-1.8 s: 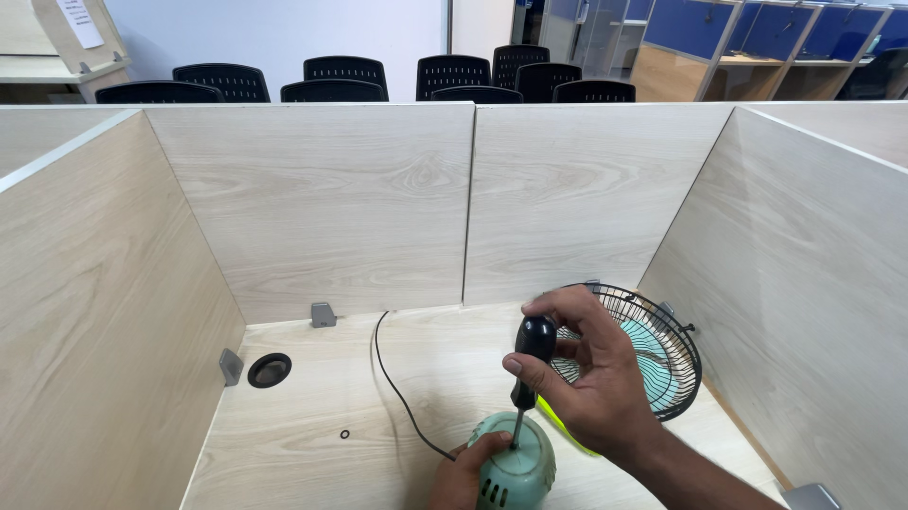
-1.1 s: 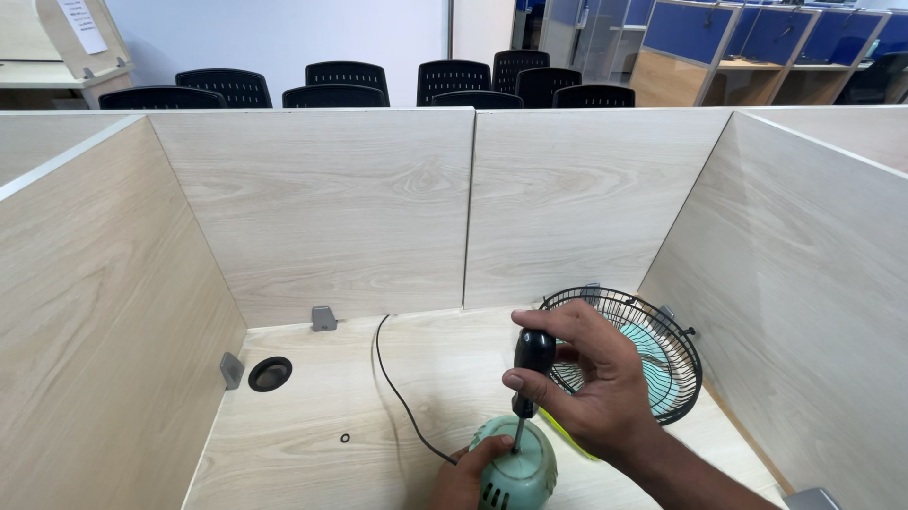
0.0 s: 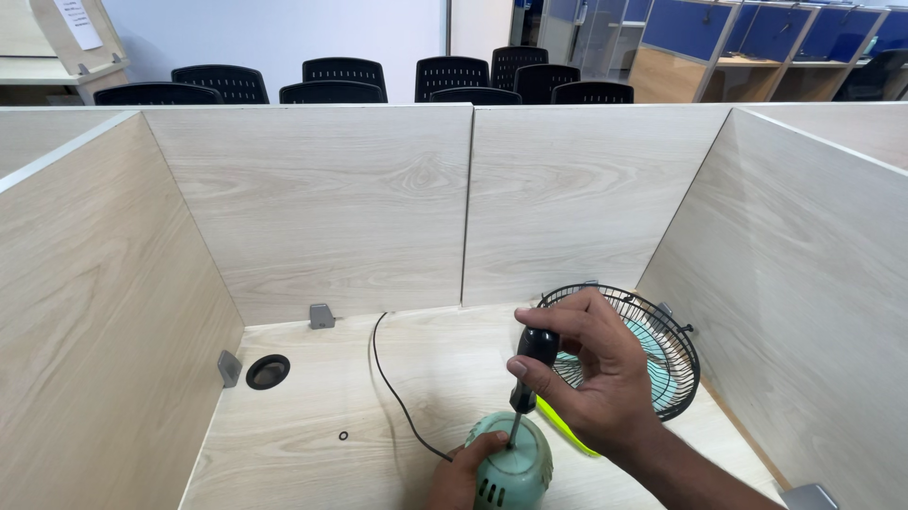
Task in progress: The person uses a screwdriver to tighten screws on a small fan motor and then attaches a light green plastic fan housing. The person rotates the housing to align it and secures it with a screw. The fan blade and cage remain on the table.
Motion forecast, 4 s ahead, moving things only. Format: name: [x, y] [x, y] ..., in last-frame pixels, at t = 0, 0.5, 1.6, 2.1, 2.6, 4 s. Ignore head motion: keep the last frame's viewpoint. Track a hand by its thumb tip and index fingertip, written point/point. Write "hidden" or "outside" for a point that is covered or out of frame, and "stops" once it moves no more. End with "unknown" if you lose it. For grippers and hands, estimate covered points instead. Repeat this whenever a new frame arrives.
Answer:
right hand: [516, 366]/[517, 318] [524, 355]/[524, 309] [523, 351]/[523, 314] [529, 355]/[531, 306] [526, 350]/[527, 305] [516, 361]/[517, 310]

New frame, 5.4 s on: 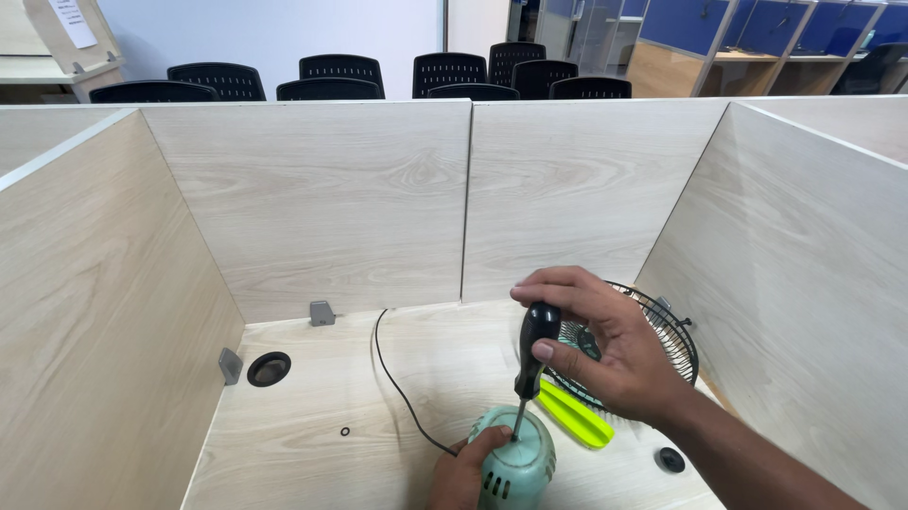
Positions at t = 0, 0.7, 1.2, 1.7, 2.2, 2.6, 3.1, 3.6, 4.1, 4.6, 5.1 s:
black-handled screwdriver: [529, 375] [613, 362] [568, 452] [566, 467] [565, 461] [565, 461] [564, 466] [565, 468] [575, 442] stops
mint green fan motor housing: [512, 456] [512, 457] [508, 462] [506, 462] [457, 443] [468, 440] [470, 435] [469, 437] [485, 418] [495, 426] [494, 429]
neon green scrub brush: [572, 412] [572, 412] [572, 412] [572, 412] [572, 412] [572, 412] [572, 412] [572, 412] [582, 393] [592, 396] [604, 374]
left hand: [502, 431]/[509, 440] [505, 432]/[509, 439] [499, 434]/[501, 443] [501, 438]/[477, 438] [485, 441]/[411, 411] [507, 476]/[437, 402] [523, 465]/[442, 396] [510, 486]/[428, 397] [505, 457]/[417, 390] [507, 448]/[426, 388] [496, 412]/[440, 355]
right hand: [531, 355]/[519, 301] [633, 364]/[651, 351] [583, 477]/[608, 466] [577, 504]/[587, 488] outside/[587, 497] outside/[586, 498] outside/[582, 500] [579, 491]/[575, 465] [592, 429]/[585, 407] [595, 421]/[596, 416] [622, 418]/[629, 374]

